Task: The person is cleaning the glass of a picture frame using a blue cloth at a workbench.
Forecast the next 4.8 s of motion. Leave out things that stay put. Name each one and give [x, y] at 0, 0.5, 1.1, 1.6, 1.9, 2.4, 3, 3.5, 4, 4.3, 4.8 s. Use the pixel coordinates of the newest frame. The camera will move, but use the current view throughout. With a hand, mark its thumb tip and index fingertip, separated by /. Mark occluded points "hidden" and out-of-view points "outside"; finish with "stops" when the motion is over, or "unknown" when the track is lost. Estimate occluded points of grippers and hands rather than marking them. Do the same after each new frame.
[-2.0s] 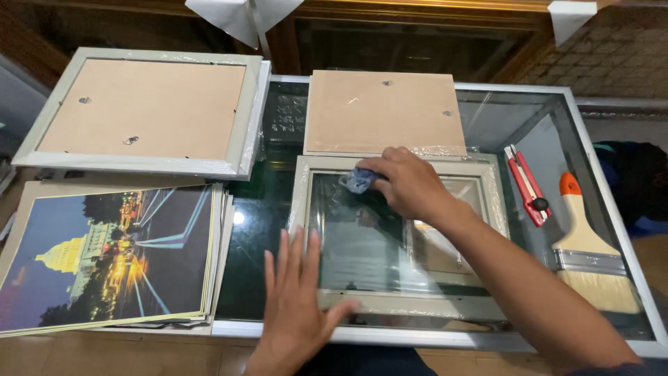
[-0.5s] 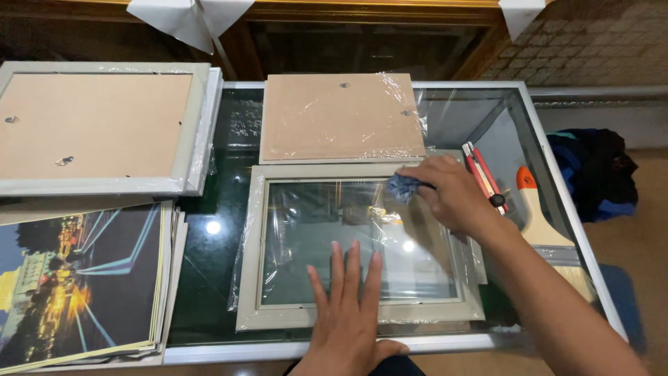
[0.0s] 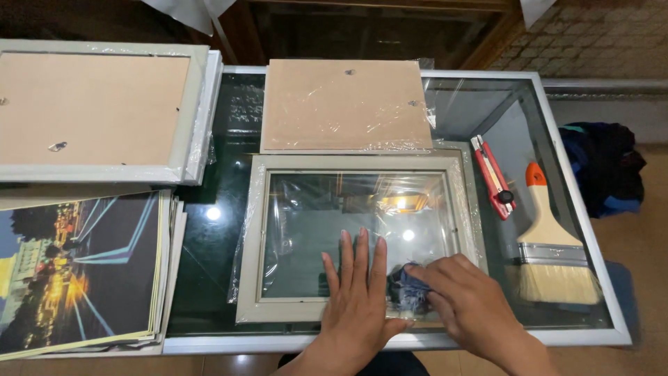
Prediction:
blue cloth: [410, 287] [369, 250] [434, 212] [281, 199] [441, 187] [271, 186] [312, 281] [300, 269] [323, 293] [306, 253] [274, 177]
left hand: [410, 326]/[382, 242] [313, 319]/[241, 236] [308, 314]/[247, 235] [307, 317]/[244, 236] [309, 316]/[247, 235] [312, 322]/[247, 237] [252, 330]/[210, 241] [301, 287]/[291, 251] [314, 310]/[320, 291] [302, 252]/[292, 243] [272, 183]/[266, 180]
right hand: [430, 292]/[409, 268] [370, 266]/[374, 233] [435, 215]/[443, 203] [299, 214]/[298, 198] [445, 192]/[456, 176] [285, 186]/[269, 172] [313, 278]/[312, 247] [314, 308]/[320, 258] [340, 265]/[347, 275] [331, 252]/[332, 250] [455, 190]/[465, 179]

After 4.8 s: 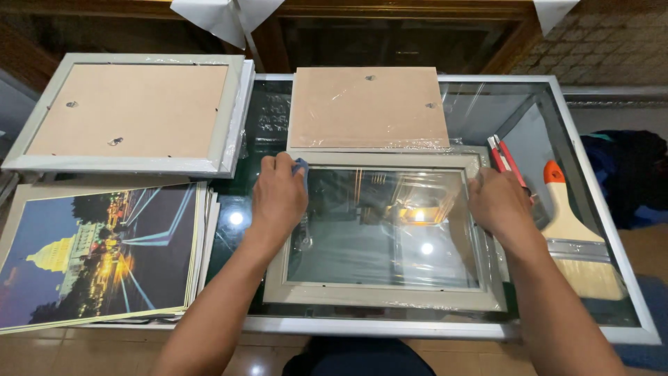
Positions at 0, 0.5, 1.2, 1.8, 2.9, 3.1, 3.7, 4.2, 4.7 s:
blue cloth: [300, 167] [320, 166] [353, 167] hidden [468, 241] [459, 268] [353, 243] [384, 290] [464, 178]
left hand: [298, 172]/[292, 169] [318, 171]/[313, 173] [354, 174]/[342, 174] [430, 179]/[425, 178] [459, 248]/[464, 237] [456, 275]/[460, 266] [346, 236]/[341, 220] [358, 260]/[330, 222] [326, 312]/[275, 222]
right hand: [472, 184]/[482, 174] [471, 180]/[479, 171] [468, 181]/[477, 171] [465, 178]/[475, 172] [470, 173]/[477, 173] [471, 177]/[477, 180] [455, 193]/[467, 160] [381, 285]/[367, 247] [467, 179]/[475, 172]

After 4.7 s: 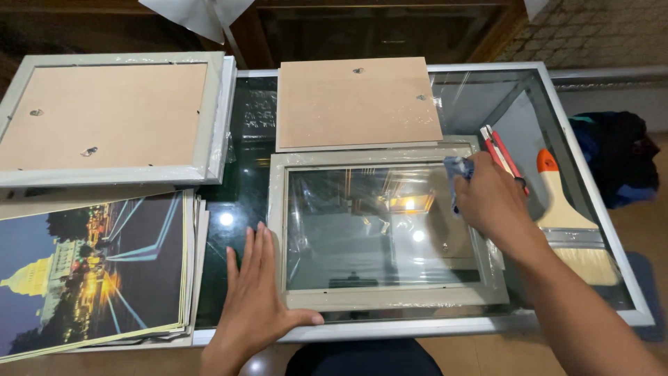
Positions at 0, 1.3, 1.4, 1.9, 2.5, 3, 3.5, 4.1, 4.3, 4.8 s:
blue cloth: [458, 175] [347, 247] [442, 217] [304, 219] [419, 238] [415, 211] [297, 213] [355, 181] [293, 175] [310, 283]
right hand: [461, 177]/[468, 169] [356, 254]/[346, 231] [443, 219]/[444, 199] [309, 233]/[317, 222] [420, 251]/[423, 228] [412, 215]/[416, 191] [300, 227]/[302, 204] [359, 193]/[367, 182] [307, 180]/[294, 162] [327, 288]/[301, 264]

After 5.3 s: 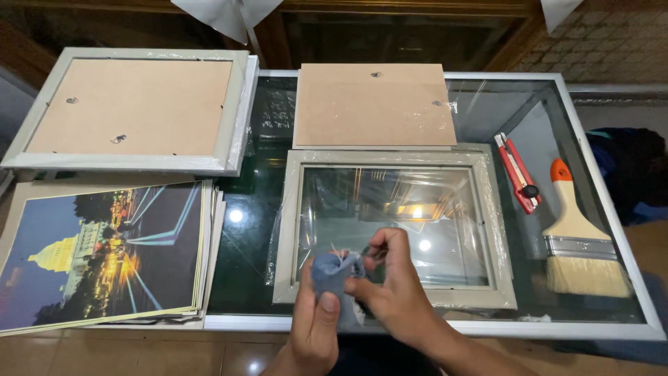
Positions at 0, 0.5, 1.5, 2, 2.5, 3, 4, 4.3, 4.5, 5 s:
blue cloth: [337, 277] [290, 168] [410, 172] [461, 174] [473, 234] [433, 276] [448, 247] [444, 243] [344, 245] [468, 214]
left hand: [329, 295]/[341, 255] [284, 182]/[272, 154] [430, 191]/[425, 166] [441, 190]/[446, 175] [456, 234]/[469, 225] [408, 274]/[440, 265] [343, 279]/[294, 204] [328, 310]/[277, 227] stops
right hand: [344, 280]/[371, 246] [463, 188]/[474, 166] [469, 176]/[477, 167] [472, 178]/[479, 163] [470, 173]/[478, 162] [472, 177]/[479, 165] [449, 253]/[443, 236] [440, 248]/[455, 230] [344, 251]/[356, 238] [469, 216]/[476, 208]

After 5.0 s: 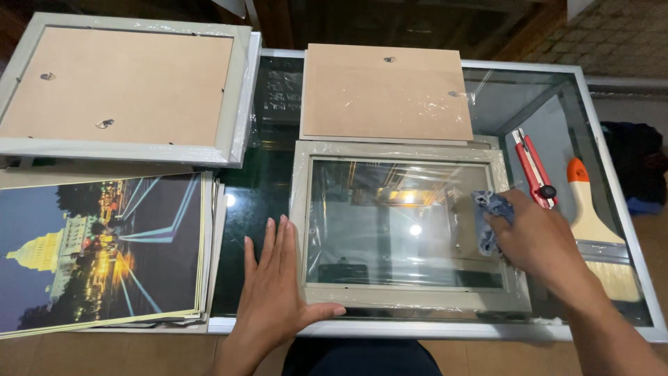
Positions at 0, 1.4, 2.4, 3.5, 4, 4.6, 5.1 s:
blue cloth: [491, 216] [320, 180] [382, 285] [441, 233] [413, 237] [490, 226] [354, 196]
left hand: [346, 311]/[291, 224] [342, 313]/[289, 225] [382, 316]/[333, 231] [437, 312]/[420, 228] [309, 235]/[292, 196] [291, 236]/[296, 203] [298, 234]/[277, 195]
right hand: [493, 218]/[499, 210] [337, 184]/[319, 167] [406, 287]/[373, 268] [462, 240]/[441, 218] [424, 246]/[412, 203] [497, 231]/[494, 208] [369, 214]/[361, 184]

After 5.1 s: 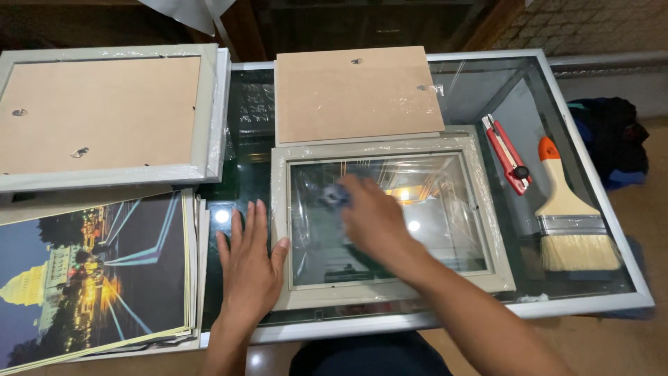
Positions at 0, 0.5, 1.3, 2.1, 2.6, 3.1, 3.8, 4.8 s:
blue cloth: [335, 196] [302, 181] [414, 169] [410, 200] [321, 176] [324, 274] [356, 253] [359, 252]
left hand: [284, 239]/[259, 203] [288, 238]/[271, 204] [288, 234]/[276, 203] [288, 235]/[261, 205] [290, 239]/[273, 207] [286, 237]/[261, 206] [351, 268]/[352, 232] [341, 255]/[356, 241]
right hand: [352, 212]/[342, 184] [317, 195]/[306, 169] [418, 179]/[423, 165] [416, 208]/[409, 181] [333, 184]/[326, 166] [341, 274]/[315, 263] [373, 275]/[371, 241] [375, 278]/[359, 236]

